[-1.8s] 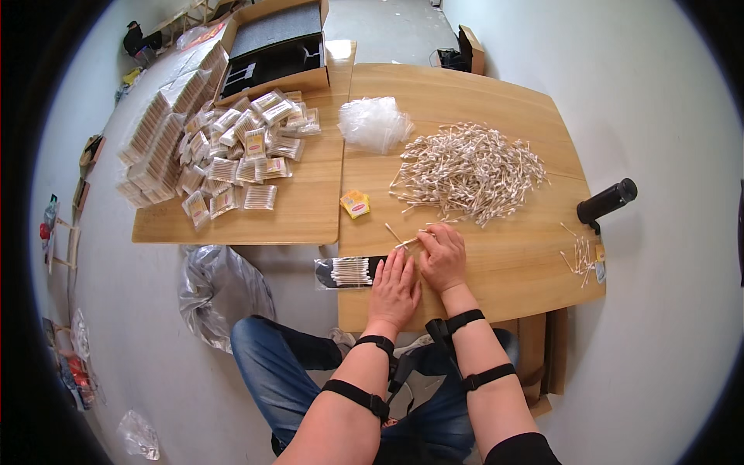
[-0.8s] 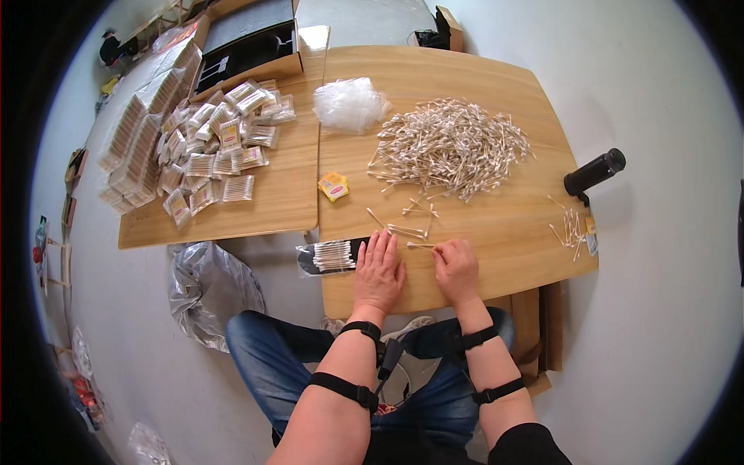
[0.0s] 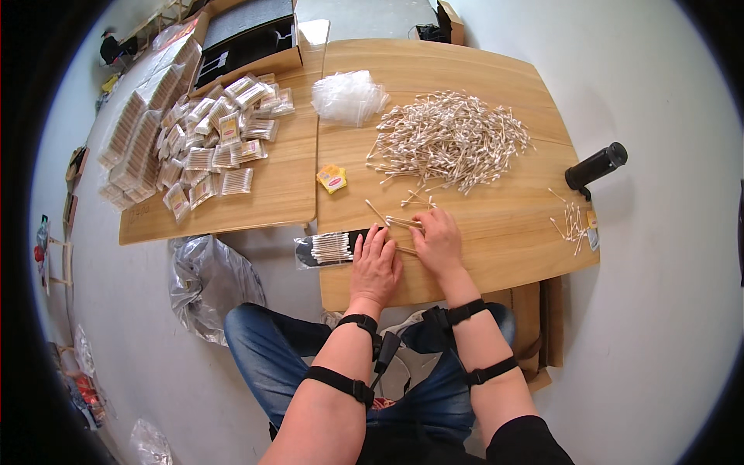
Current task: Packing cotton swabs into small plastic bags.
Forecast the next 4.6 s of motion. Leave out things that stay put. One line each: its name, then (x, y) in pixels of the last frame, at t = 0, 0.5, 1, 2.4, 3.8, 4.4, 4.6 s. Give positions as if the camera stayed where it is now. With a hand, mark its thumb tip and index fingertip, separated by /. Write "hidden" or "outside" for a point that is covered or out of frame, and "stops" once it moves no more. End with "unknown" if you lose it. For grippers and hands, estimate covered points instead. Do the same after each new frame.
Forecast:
pair of cotton swabs: (403, 222) (409, 244) (409, 250) (409, 250) hidden hidden hidden
wooden cotton swab: (430, 206) (430, 206) (433, 226) hidden hidden hidden hidden
wooden cotton swab: (412, 196) (412, 196) (412, 196) (412, 196) (408, 210) (404, 229) (405, 229)
left hand: (397, 255)/(394, 242) (397, 254)/(395, 242) (399, 256)/(396, 245) (397, 251)/(391, 234) (400, 255)/(395, 235) (399, 254)/(393, 229) (399, 254)/(391, 227)
right hand: (416, 228)/(419, 224) (421, 247)/(423, 246) (431, 231)/(439, 227) (419, 224)/(419, 217) (414, 216)/(419, 211) (420, 234)/(423, 233) (421, 232)/(423, 232)

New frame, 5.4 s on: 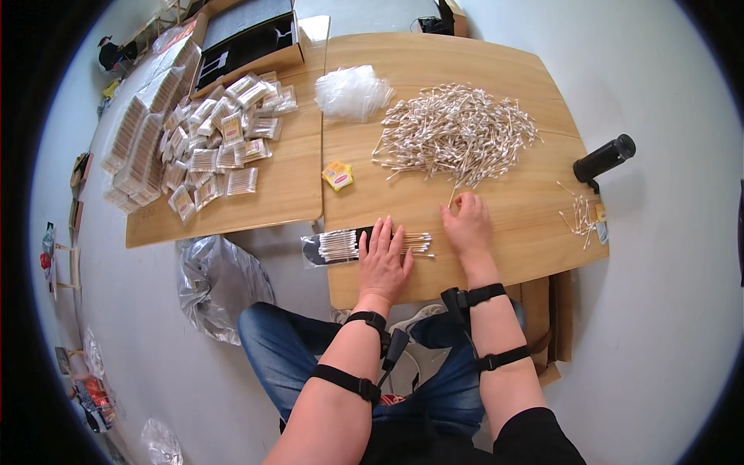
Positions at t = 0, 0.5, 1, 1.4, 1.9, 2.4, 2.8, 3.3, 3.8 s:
wooden cotton swab: hidden hidden (417, 215) (423, 209) (416, 222) (415, 230) hidden hidden hidden
wooden cotton swab: hidden hidden hidden hidden (415, 208) (414, 213) (414, 230) hidden hidden
right hand: (448, 206)/(456, 204) (449, 205)/(453, 193) (428, 227)/(431, 222) (437, 218)/(435, 213) (426, 222)/(423, 221) (424, 211)/(423, 205) (424, 230)/(428, 228) (426, 219)/(429, 219) (433, 239)/(433, 229)

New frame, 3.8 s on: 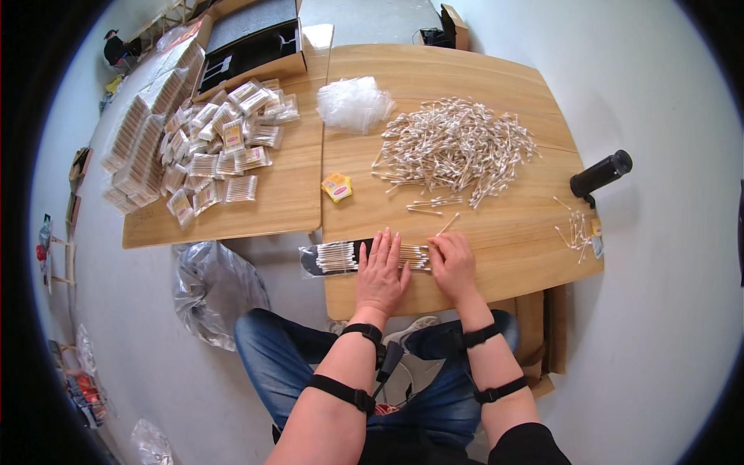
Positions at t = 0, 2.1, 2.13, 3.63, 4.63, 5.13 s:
left hand: (408, 265)/(396, 234) (366, 301)/(350, 273) (368, 303)/(352, 274) (375, 299)/(364, 279) (377, 309)/(371, 301) (402, 290)/(394, 269)
right hand: (430, 252)/(431, 242) (416, 251)/(433, 223) (416, 252)/(434, 224) (413, 291)/(436, 263) (425, 302)/(439, 283) (415, 283)/(425, 287)

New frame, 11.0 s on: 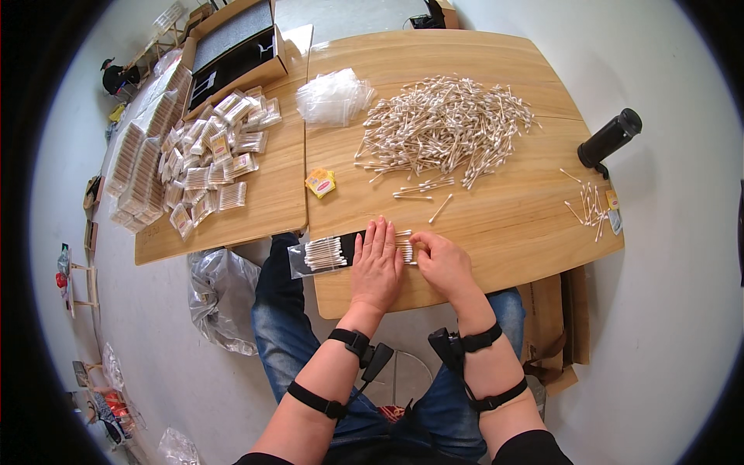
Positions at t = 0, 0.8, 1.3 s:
wooden cotton swab: (441, 208) (428, 202) (405, 230)
right hand: (423, 251)/(414, 237) (423, 222)/(424, 219) (421, 223)/(420, 216)

